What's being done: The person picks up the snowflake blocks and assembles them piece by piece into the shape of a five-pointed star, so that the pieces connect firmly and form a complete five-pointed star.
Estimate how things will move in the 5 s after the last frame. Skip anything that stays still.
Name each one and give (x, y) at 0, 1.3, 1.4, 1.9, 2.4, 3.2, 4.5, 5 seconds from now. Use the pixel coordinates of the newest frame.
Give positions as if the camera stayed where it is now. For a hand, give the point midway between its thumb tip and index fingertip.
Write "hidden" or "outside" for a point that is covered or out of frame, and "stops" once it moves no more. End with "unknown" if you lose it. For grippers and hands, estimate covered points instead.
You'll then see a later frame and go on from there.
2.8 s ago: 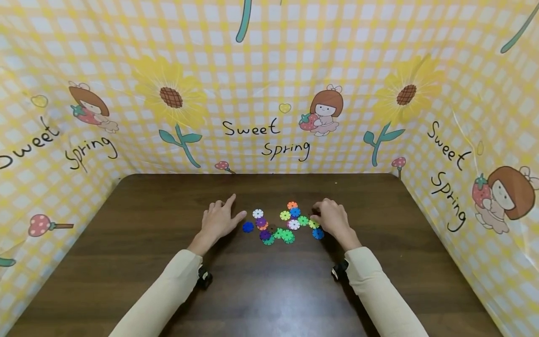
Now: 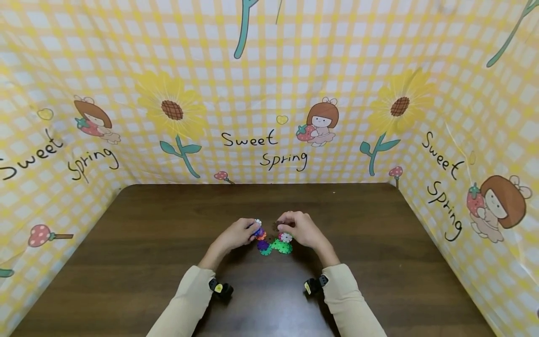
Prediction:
dark blue snowflake block: (257, 232) (264, 227) stops
white snowflake block: (286, 238) (286, 238) (286, 238) (286, 238) (286, 238) (282, 238) (272, 223) (273, 223)
right hand: (269, 225) (262, 222) (261, 222) (264, 222) (273, 231) (279, 239) (270, 226) (271, 227)

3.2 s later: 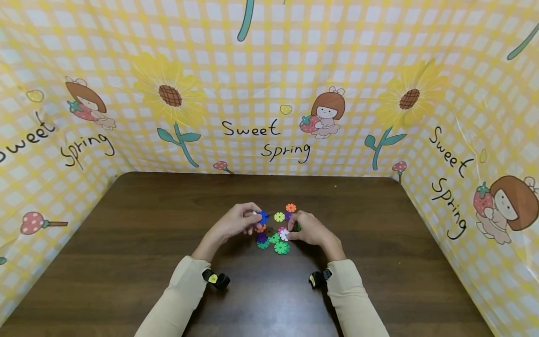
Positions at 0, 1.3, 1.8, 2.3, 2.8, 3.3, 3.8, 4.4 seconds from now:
dark blue snowflake block: (263, 217) (265, 219) (266, 219) (267, 222) (273, 221) (310, 211) (322, 218) (327, 219)
brown snowflake block: (269, 215) (271, 216) hidden hidden hidden (316, 205) (328, 211) (333, 212)
white snowflake block: (285, 235) (277, 220) (277, 220) (276, 221) (280, 218) (318, 210) (330, 215) (335, 217)
left hand: (254, 215) (255, 217) (257, 217) (257, 222) (260, 224) (252, 223) (250, 221) (246, 226)
right hand: (279, 233) (270, 220) (271, 221) (270, 222) (275, 218) (310, 211) (323, 214) (327, 212)

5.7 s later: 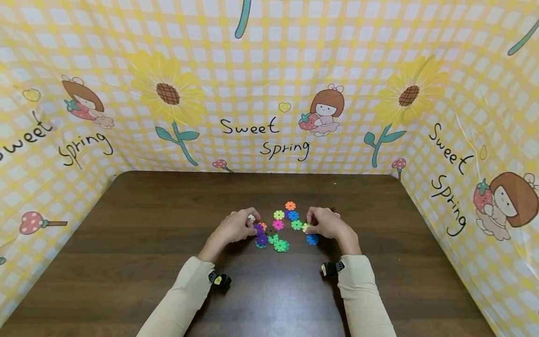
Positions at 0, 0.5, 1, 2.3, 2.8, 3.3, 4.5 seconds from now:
yellow snowflake block: (307, 227) (295, 225) (280, 224) (273, 219) (269, 214) stops
brown snowflake block: (270, 231) hidden hidden hidden hidden (272, 231) (274, 219)
right hand: (298, 226) (285, 222) (272, 222) (264, 218) (260, 230) (263, 232) (269, 220)

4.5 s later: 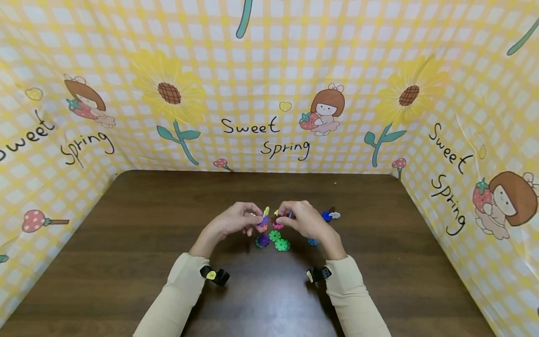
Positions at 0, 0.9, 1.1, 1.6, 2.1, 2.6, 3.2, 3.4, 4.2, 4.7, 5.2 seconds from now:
purple snowflake block: (264, 221) (265, 224) (266, 224) (265, 223) (270, 225) (289, 215) (318, 221) (322, 225) (333, 230) hidden hidden
yellow snowflake block: (266, 212) (269, 214) (269, 214) (269, 213) (276, 215) (295, 208) (322, 212) (325, 216) (337, 222) stops
brown snowflake block: (275, 218) (273, 219) (273, 219) (273, 218) (280, 219) hidden hidden hidden hidden hidden (342, 228)
left hand: (255, 218) (256, 219) (256, 219) (256, 218) (254, 218) (246, 215) (242, 211) (243, 215) (242, 222) (242, 223) (246, 225)
right hand: (269, 219) (266, 218) (265, 219) (263, 218) (269, 220) (290, 212) (315, 215) (319, 217) (323, 213) (299, 217) (282, 212)

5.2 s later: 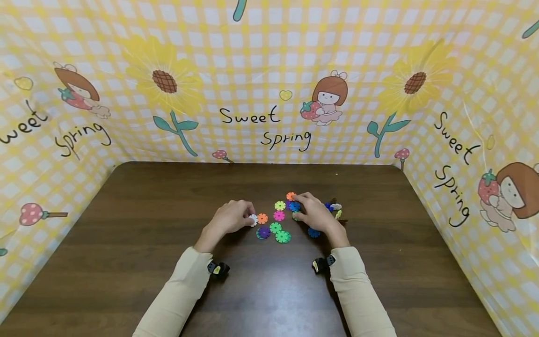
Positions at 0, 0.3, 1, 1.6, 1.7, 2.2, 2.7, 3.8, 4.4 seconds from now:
white snowflake block: (253, 220) (258, 221) (263, 218) (264, 215) (265, 215) (267, 215) (268, 212) stops
light blue snowflake block: (295, 206) (294, 208) (293, 215) (283, 214) (282, 214) (278, 214) (278, 211) stops
left hand: (246, 218) (250, 220) (253, 217) (255, 214) (255, 214) (257, 213) (258, 211) stops
right hand: (283, 205) (281, 207) (280, 214) (273, 218) (273, 219) (268, 217) (270, 214) (269, 213) (279, 214)

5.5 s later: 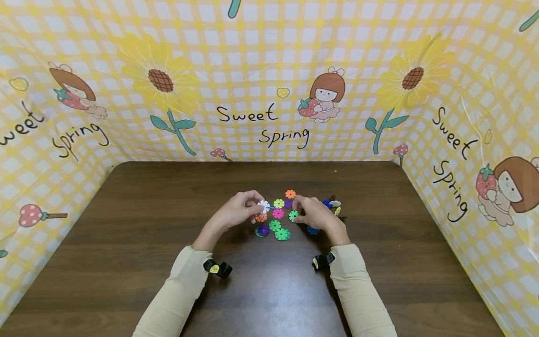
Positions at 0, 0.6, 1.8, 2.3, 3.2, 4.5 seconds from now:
white snowflake block: (264, 206) (265, 206) (267, 210) (266, 211) (268, 211) (318, 214)
light blue snowflake block: (270, 208) (271, 210) (273, 215) (273, 216) (274, 216) (326, 217)
green snowflake block: (294, 215) (288, 212) (277, 208) (276, 210) (275, 211) (324, 210)
left hand: (257, 206) (257, 206) (258, 210) (258, 211) (260, 213) (256, 229)
right hand: (284, 214) (279, 211) (270, 209) (268, 211) (268, 212) (317, 209)

